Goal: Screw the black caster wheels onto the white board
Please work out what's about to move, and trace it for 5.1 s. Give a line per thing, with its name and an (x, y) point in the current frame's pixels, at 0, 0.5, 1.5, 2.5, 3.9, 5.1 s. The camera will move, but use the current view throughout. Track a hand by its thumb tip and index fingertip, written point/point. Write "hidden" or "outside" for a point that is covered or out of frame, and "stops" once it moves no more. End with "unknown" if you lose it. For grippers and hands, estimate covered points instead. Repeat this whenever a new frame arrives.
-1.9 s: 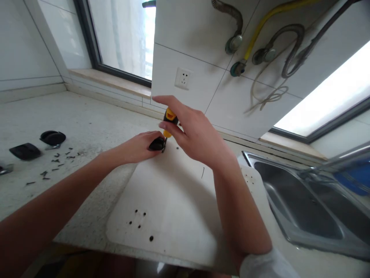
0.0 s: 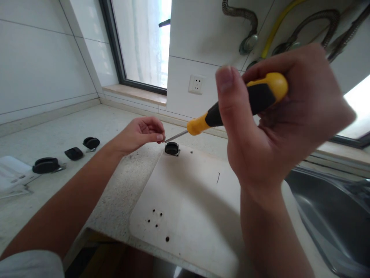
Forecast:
yellow and black screwdriver: (225, 114) (237, 111) (209, 122) (189, 130) (182, 133) (177, 130)
small dark screw: (164, 141) (169, 138) (186, 150) (176, 154) hidden hidden
left hand: (164, 137)/(160, 131) (169, 138)/(165, 130) (175, 156)/(180, 140) (169, 156)/(179, 146) (171, 148)/(176, 140) (167, 145)/(173, 145)
right hand: (219, 67)/(236, 101) (236, 57)/(248, 99) (200, 101)/(204, 108) (180, 117)/(184, 119) (176, 129)/(177, 121) (170, 132)/(163, 115)

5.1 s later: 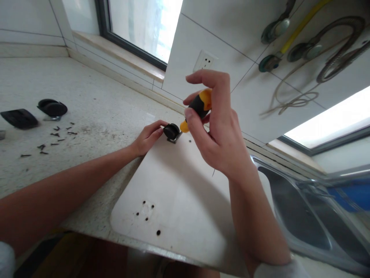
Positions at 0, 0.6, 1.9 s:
right hand: (187, 111)/(180, 85) (192, 105)/(175, 71) (192, 105)/(181, 88)

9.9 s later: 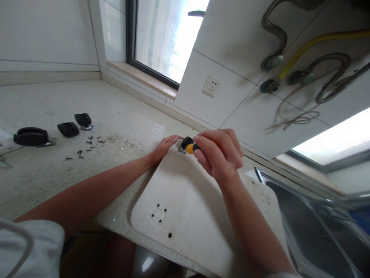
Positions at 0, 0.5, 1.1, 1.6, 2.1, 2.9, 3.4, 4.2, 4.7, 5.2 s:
yellow and black screwdriver: (195, 148) (184, 133) (187, 122) (182, 124) (189, 123) (184, 128) (184, 125) (191, 132) (190, 133) (192, 135)
right hand: (194, 152)/(192, 143) (179, 109)/(176, 113) (184, 113)/(172, 99) (171, 125)/(162, 100) (186, 114)/(180, 105) (176, 121)/(171, 113) (180, 112)/(174, 103) (183, 133)/(178, 118) (190, 134)/(180, 125) (189, 139)/(176, 125)

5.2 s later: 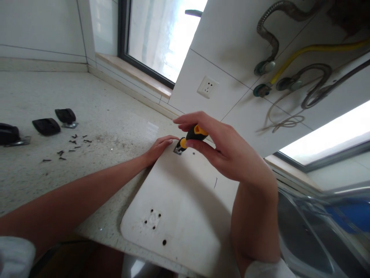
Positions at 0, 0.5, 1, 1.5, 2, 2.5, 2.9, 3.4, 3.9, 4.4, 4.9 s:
yellow and black screwdriver: (191, 136) (188, 136) (189, 136) (192, 131) (189, 127) (277, 114) hidden (315, 129) (324, 120) hidden hidden
left hand: (175, 139)/(180, 143) (175, 140)/(180, 143) (175, 140)/(179, 143) (175, 139)/(179, 141) (175, 140)/(178, 143) (159, 132)/(159, 131) (85, 141)/(89, 136) (85, 142)/(89, 138) (128, 127)/(126, 125) (160, 132)/(160, 130) (163, 135)/(160, 131)
right hand: (188, 140)/(174, 125) (188, 140)/(177, 128) (186, 142)/(178, 131) (180, 130)/(191, 123) (180, 130)/(186, 120) (255, 98)/(282, 85) unknown

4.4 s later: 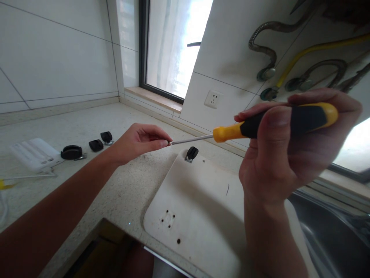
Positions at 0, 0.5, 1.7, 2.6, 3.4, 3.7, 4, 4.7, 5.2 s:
yellow and black screwdriver: (260, 126) (256, 127) (262, 118) (202, 117) (193, 122) (194, 122) (195, 122) (192, 127) (193, 132)
small dark screw: (171, 144) (172, 145) (186, 133) (187, 149) (182, 156) stops
left hand: (169, 144)/(169, 142) (171, 146)/(169, 143) (185, 148)/(183, 135) (201, 180)/(209, 167) (204, 180)/(207, 169) stops
right hand: (271, 111)/(300, 105) (271, 109)/(297, 101) (274, 99)/(297, 96) (193, 107)/(201, 100) (187, 113)/(191, 107) (188, 113)/(192, 107) (187, 114)/(192, 108) (187, 113)/(187, 116) (185, 125)/(188, 119)

